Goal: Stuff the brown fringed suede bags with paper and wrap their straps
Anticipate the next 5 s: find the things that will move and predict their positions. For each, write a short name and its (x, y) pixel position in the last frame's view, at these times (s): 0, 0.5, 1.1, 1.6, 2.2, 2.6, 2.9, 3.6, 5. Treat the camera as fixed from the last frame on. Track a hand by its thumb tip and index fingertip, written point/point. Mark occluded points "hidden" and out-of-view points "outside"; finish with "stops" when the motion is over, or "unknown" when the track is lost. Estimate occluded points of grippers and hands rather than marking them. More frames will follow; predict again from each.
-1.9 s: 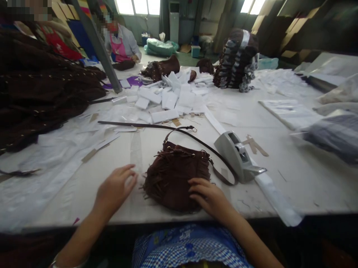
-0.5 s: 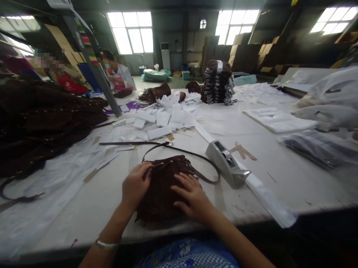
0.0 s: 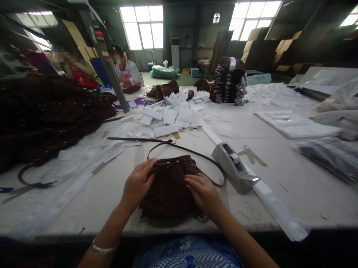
brown fringed suede bag with strap: (169, 188) (175, 199) (180, 194) (182, 193) (179, 197) (180, 202) (173, 190) (178, 203) (177, 195)
left hand: (154, 172)/(156, 160) (173, 177)/(174, 169) (180, 147)/(185, 168) (193, 167)/(185, 178) (189, 169)/(178, 178) (189, 181)/(187, 188) (192, 205)/(199, 198) (193, 180)/(193, 179) (182, 171)/(182, 169)
right hand: (188, 186)/(183, 182) (195, 171)/(190, 167) (200, 170)/(195, 168) (198, 172)/(194, 171) (199, 166)/(197, 167) (199, 168)/(199, 169) (201, 181)/(203, 183) (205, 185)/(201, 178) (206, 194)/(199, 196)

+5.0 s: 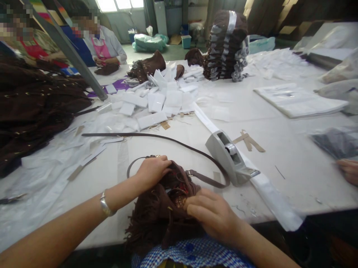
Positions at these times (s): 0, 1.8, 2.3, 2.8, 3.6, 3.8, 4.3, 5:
brown fringed suede bag with strap: (162, 207) (146, 192) (155, 194) (149, 186) (149, 195) (158, 194) (160, 204) outside
left hand: (171, 170)/(171, 167) (114, 187)/(117, 188) (124, 196)/(131, 200) (125, 194)/(133, 189) (136, 173)/(141, 158) (156, 196)/(166, 184) (162, 205)/(169, 192) unknown
right hand: (195, 212)/(186, 215) (170, 192)/(182, 182) (147, 172)/(146, 165) (152, 159)/(145, 155) (168, 162)/(165, 157) (173, 179)/(166, 177) (163, 141)/(165, 139) unknown

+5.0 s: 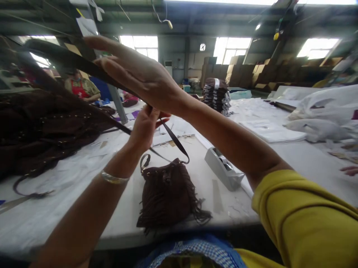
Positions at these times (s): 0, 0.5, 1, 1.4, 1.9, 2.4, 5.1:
brown fringed suede bag with strap: (167, 195) (154, 190) (185, 168) (185, 164) (187, 164) (188, 163) (176, 158)
left hand: (157, 102)/(160, 106) (89, 83)/(93, 79) (50, 147)/(64, 140) (44, 185)/(56, 176) (72, 208)/(87, 208) (124, 192)/(124, 212) (158, 174)/(163, 176)
right hand: (120, 70)/(101, 56) (170, 177)/(165, 159) (179, 144)/(171, 142) (162, 155)/(157, 154) (162, 165)/(158, 161) (164, 162)/(162, 157) unknown

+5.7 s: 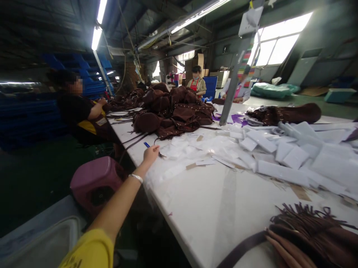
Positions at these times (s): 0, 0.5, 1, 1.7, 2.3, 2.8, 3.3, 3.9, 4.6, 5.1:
small blue lighter: (147, 145) hidden hidden (272, 265) outside outside outside outside outside outside
left hand: (163, 148)/(162, 148) (161, 138)/(158, 139) unknown

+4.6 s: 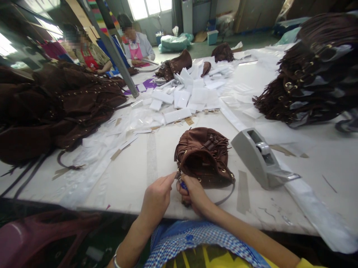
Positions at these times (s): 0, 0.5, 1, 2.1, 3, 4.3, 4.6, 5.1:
brown fringed suede bag with strap: (202, 156) (202, 156) (202, 157) (202, 157) (201, 156) hidden (194, 153) (211, 130)
small blue lighter: (182, 184) (182, 187) (183, 186) (181, 187) (189, 191) hidden (45, 166) (45, 166)
left hand: (166, 186)/(177, 172) (175, 182)/(178, 174) (175, 184)/(180, 175) (172, 179)/(178, 179) (170, 177)/(176, 184) (76, 158)/(80, 159) (156, 178)/(158, 171) (161, 201)/(162, 208)
right hand: (180, 173)/(179, 188) (182, 172)/(178, 190) (180, 175)/(180, 190) (181, 177)/(179, 193) (183, 197)/(183, 205) unknown

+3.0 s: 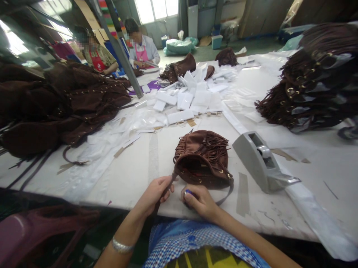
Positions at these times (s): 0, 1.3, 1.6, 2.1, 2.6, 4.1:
brown fringed suede bag with strap: (202, 158) hidden (192, 154) (213, 132) (211, 139) (201, 132)
small blue lighter: (189, 193) hidden (53, 160) stops
left hand: (172, 176)/(177, 183) (82, 154)/(86, 155) (158, 177)/(160, 170) (162, 199)/(163, 206) unknown

